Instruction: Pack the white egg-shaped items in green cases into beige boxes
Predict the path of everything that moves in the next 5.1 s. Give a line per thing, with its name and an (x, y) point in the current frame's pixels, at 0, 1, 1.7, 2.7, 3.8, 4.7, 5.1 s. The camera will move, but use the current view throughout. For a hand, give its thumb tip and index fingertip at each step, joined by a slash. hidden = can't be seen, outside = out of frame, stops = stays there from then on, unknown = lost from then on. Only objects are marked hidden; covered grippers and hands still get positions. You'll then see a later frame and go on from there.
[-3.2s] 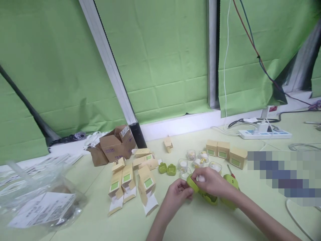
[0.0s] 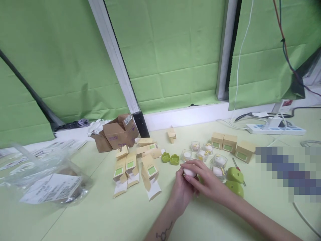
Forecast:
green case lid: (187, 177) (206, 159) (191, 166) (192, 175) (200, 156) hidden hidden
white egg-shaped item: (190, 172) (206, 151) hidden hidden hidden hidden hidden
clear plastic case cup: (189, 165) (189, 165) (184, 177) (191, 184) hidden hidden hidden
beige box with green label: (149, 168) (160, 169) (157, 173) (161, 173) (195, 184) (171, 170) (175, 171)
small yellow loop: hidden hidden (191, 160) hidden (200, 153) hidden hidden
left hand: (184, 166)/(194, 169) (165, 177)/(156, 166) (185, 184)/(183, 162) (200, 191)/(183, 162) (201, 196)/(192, 171) (168, 163)/(177, 161) (171, 164)/(178, 162)
right hand: (189, 178)/(180, 167) (202, 155)/(201, 149) (189, 171)/(186, 162) (194, 182)/(187, 176) (195, 153)/(193, 154) (185, 187)/(176, 186) (183, 189)/(174, 186)

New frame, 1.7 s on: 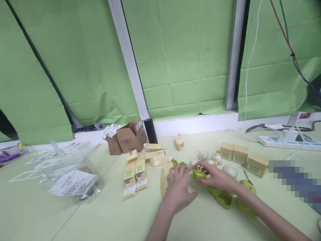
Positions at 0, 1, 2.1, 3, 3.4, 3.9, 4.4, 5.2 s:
green case lid: (200, 174) (201, 184) (209, 164) hidden hidden hidden hidden hidden
clear plastic case cup: (194, 183) (200, 192) hidden hidden hidden hidden hidden hidden
beige box with green label: (166, 178) (170, 179) (205, 192) (180, 176) (184, 177) (187, 175) (197, 183) (198, 189)
small yellow loop: (200, 168) hidden (210, 161) hidden hidden hidden hidden hidden
left hand: (194, 191)/(192, 170) (210, 200)/(192, 170) (210, 204)/(201, 179) (178, 168)/(185, 168) (180, 170)/(186, 169) (185, 173)/(184, 164) (203, 196)/(193, 179) (203, 198)/(193, 180)
right hand: (198, 179)/(195, 170) (203, 191)/(196, 184) (204, 160)/(202, 161) (195, 195)/(185, 192) (192, 197)/(184, 192) (194, 189)/(193, 175) (198, 172)/(194, 169) (195, 174)/(193, 173)

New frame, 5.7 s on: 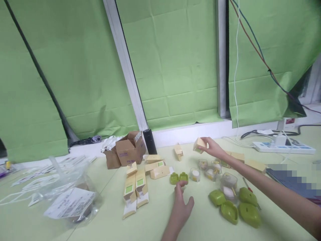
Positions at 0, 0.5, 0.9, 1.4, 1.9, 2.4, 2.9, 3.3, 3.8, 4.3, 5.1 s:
beige box with green label: (200, 145) (210, 153) stops
green case lid: (183, 177) (183, 177) (183, 177) (183, 177) (183, 177) (183, 177) (185, 169) (193, 181) (200, 186) (200, 188) (201, 193)
clear plastic case cup: (203, 164) (203, 164) (201, 163) (194, 183) (193, 199) (192, 203) stops
white egg-shaped item: (203, 165) (200, 169) (197, 174) (193, 180) (208, 176) (204, 183) (202, 204) stops
small yellow loop: hidden hidden hidden hidden (189, 197) (195, 186) (201, 174) (207, 172) hidden hidden (193, 192)
left hand: (191, 200)/(187, 185) (189, 197)/(186, 186) (188, 194)/(186, 185) (198, 193)/(187, 172) (196, 200)/(189, 188) (192, 188)/(188, 177) (192, 175)/(186, 162) (192, 181)/(194, 174) (197, 181)/(203, 186) (202, 187)/(203, 186) (198, 194)/(196, 193)
right hand: (199, 148)/(198, 142) (198, 162)/(196, 158) (195, 160)/(194, 157) (194, 171)/(188, 183) (205, 169)/(202, 180) (199, 180)/(200, 185) (205, 175)/(202, 176) (205, 175)/(202, 171) (201, 184)/(200, 188) (204, 184)/(203, 189) (202, 204)/(197, 186)

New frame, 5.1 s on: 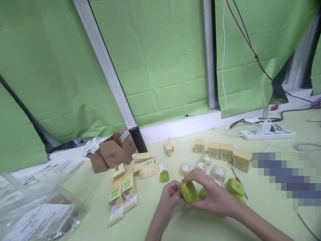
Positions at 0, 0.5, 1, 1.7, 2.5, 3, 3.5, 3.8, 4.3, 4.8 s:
green case lid: (189, 191) (190, 184) (173, 173) (186, 196) (185, 195) (186, 195) (186, 195) (184, 183) (186, 196) (187, 197)
white egg-shaped item: (190, 203) (190, 203) (191, 193) (188, 190) (187, 192) (188, 190) (184, 190) (183, 186) (186, 192) (186, 193)
left hand: (186, 194)/(184, 193) (185, 188)/(182, 173) (167, 173)/(171, 167) (184, 183)/(194, 191) (182, 184)/(191, 194) (185, 184)/(192, 192) (180, 181)/(187, 183) (180, 181)/(180, 176) (193, 195)/(187, 188) (195, 194)/(187, 191)
right hand: (189, 206)/(183, 187) (187, 196)/(185, 180) (193, 195)/(188, 189) (192, 195)/(179, 187) (187, 196)/(176, 188) (190, 199)/(175, 192) (191, 199)/(182, 178) (192, 191)/(187, 183) (199, 196)/(191, 193) (198, 195)/(193, 196)

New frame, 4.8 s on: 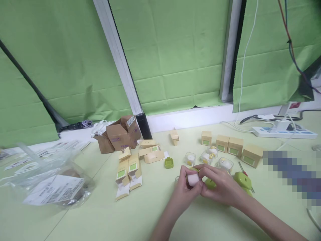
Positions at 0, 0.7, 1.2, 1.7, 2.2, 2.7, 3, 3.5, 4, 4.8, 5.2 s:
green case lid: (192, 183) (188, 176) (196, 168) (194, 180) (193, 187) (194, 185) (212, 151) (210, 158) (208, 162) (206, 166) (210, 168)
clear plastic case cup: hidden hidden (181, 187) (193, 190) (192, 194) (193, 193) (209, 158) (205, 161) (203, 166) hidden hidden
white egg-shaped item: (193, 179) (192, 174) (191, 169) hidden hidden hidden (210, 159) hidden hidden hidden hidden
beige box with green label: (154, 157) (154, 157) (154, 157) (154, 157) (154, 157) (162, 156) (171, 158) (202, 176) (198, 178) (213, 200) (206, 197)
small yellow loop: hidden hidden (203, 169) (197, 175) (193, 184) (194, 182) (222, 150) (215, 159) (213, 162) (209, 166) (211, 164)
left hand: (202, 182)/(193, 178) (200, 182)/(191, 168) (190, 206)/(183, 179) (205, 206)/(192, 180) (176, 171)/(171, 161) (157, 164)/(152, 154) (164, 162)/(169, 148) (192, 179)/(188, 160) (196, 181)/(192, 164) (210, 202)/(199, 183) (203, 196)/(200, 180)
right hand: (204, 183)/(199, 183) (201, 182)/(193, 166) (197, 175)/(193, 161) (194, 185)/(187, 174) (195, 197)/(186, 182) (197, 194)/(186, 181) (215, 153)/(210, 144) (208, 159)/(206, 152) (204, 164)/(204, 155) (204, 163)/(199, 164) (205, 165)/(202, 165)

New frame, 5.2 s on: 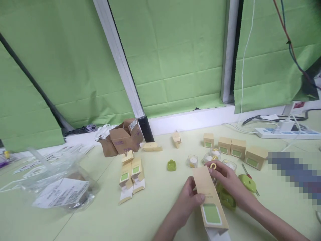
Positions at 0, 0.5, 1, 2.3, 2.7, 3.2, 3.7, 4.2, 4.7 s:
beige box with green label: (209, 199) (200, 186) (187, 175) (203, 190) (204, 191) (195, 147) (199, 148) stops
clear cup with white egg: (193, 161) (193, 161) (193, 161) (193, 161) (193, 161) (193, 161) (193, 161) (191, 170) (198, 172)
left hand: (206, 199)/(203, 183) (195, 180)/(200, 178) (184, 172)/(187, 170) (206, 203)/(196, 178) (208, 204)/(197, 173) (171, 170)/(170, 163) (177, 169)/(171, 159) (173, 170)/(169, 163) (167, 168)/(167, 164)
right hand: (207, 167)/(205, 167) (209, 164)/(202, 168) (199, 205)/(186, 197) (200, 177)/(198, 179) (199, 178)/(196, 178) (197, 150)/(196, 141) (203, 158)/(201, 159) (191, 167)/(184, 164) (197, 167)/(194, 169)

